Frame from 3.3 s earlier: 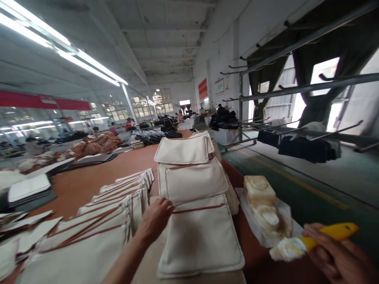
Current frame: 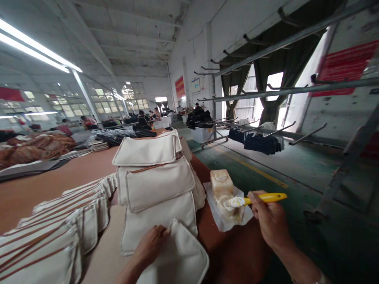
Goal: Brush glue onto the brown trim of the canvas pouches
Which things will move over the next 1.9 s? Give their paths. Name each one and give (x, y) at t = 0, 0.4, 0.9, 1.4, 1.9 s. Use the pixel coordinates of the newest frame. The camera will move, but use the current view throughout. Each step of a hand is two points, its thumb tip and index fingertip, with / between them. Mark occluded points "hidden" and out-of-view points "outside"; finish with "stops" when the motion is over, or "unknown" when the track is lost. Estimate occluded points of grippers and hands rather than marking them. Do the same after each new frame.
yellow-handled glue brush: hidden (236, 196) (240, 209) (232, 213) (210, 233)
canvas pouch with brown trim: (176, 259) (180, 252) (182, 257) (180, 273) (186, 283)
left hand: (167, 228)/(166, 237) (171, 234)/(168, 238) (172, 239)/(170, 241) (179, 248)/(176, 252) (191, 255)/(192, 256)

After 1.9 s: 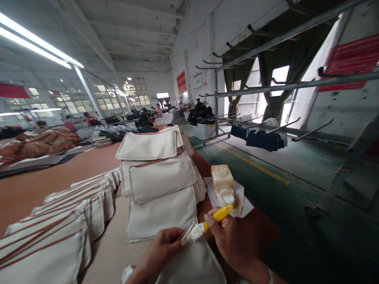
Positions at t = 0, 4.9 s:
bunch of canvas pouches: (147, 145) (139, 130)
left hand: (191, 242)/(193, 243) (155, 120)/(141, 115)

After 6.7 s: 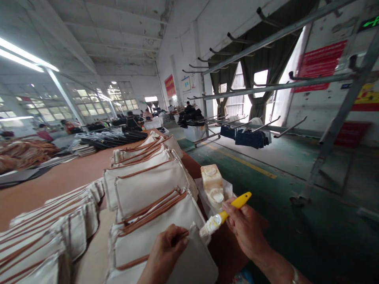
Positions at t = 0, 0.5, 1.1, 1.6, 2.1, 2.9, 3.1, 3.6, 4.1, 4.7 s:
yellow-handled glue brush: (225, 215) (217, 221) (230, 231) (231, 247) (248, 248) (245, 194) (226, 192) (227, 207) (224, 207) (213, 223)
canvas pouch with brown trim: (166, 267) (164, 278) outside outside outside (155, 261) (160, 257) (159, 269) outside outside
left hand: (189, 239)/(189, 241) (195, 253)/(197, 258) (201, 273)/(200, 273) unknown
right hand: (224, 204)/(226, 212) (218, 206)/(218, 214) (229, 220)/(230, 229) (222, 238)/(229, 247) (240, 233)/(245, 245) (244, 191)/(242, 193) (223, 191)/(223, 193) (224, 206)/(221, 206) (223, 200)/(223, 205) (213, 213)/(213, 219)

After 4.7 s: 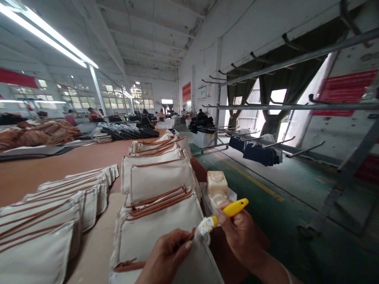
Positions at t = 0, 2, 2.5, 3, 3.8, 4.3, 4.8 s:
yellow-handled glue brush: (220, 217) hidden hidden (235, 229) (232, 197) (245, 199) (224, 199)
canvas pouch with brown trim: (172, 267) outside outside outside stops
canvas pouch with brown trim: hidden (163, 237) (163, 237) (163, 237) (166, 230) (169, 236) (179, 250)
left hand: (194, 243)/(196, 250) outside (20, 241)/outside (118, 212)/(117, 211) (184, 204)/(185, 198) (192, 209)/(194, 211) (200, 224)/(202, 224)

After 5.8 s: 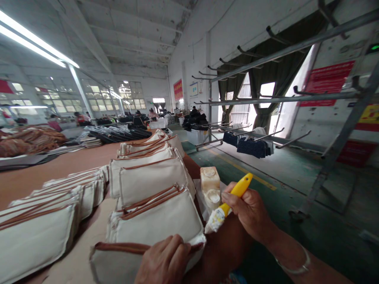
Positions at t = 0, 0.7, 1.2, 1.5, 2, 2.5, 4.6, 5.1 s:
yellow-handled glue brush: (228, 204) (278, 188) (239, 209) (228, 219) (203, 210) (201, 205) hidden (241, 223)
canvas pouch with brown trim: (145, 262) (171, 245) (114, 272) (121, 266) (133, 267) (147, 280) outside (45, 231)
left hand: (188, 254)/(188, 259) (172, 236)/(169, 231) unknown
right hand: (222, 195)/(224, 205) (277, 178)/(278, 186) (238, 199)/(239, 204) (228, 206)/(230, 212) (204, 201)/(206, 207) (195, 198)/(196, 206) unknown

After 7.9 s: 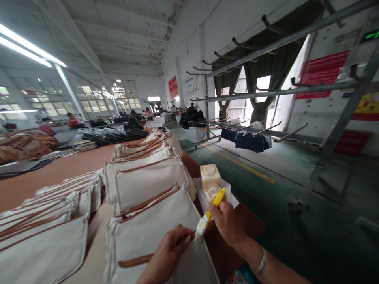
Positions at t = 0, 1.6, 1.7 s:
yellow-handled glue brush: (210, 213) (315, 196) (318, 196)
canvas pouch with brown trim: (166, 266) (222, 265) (219, 256)
left hand: (193, 236)/(197, 243) (189, 250)/(195, 261) (180, 252)/(191, 266)

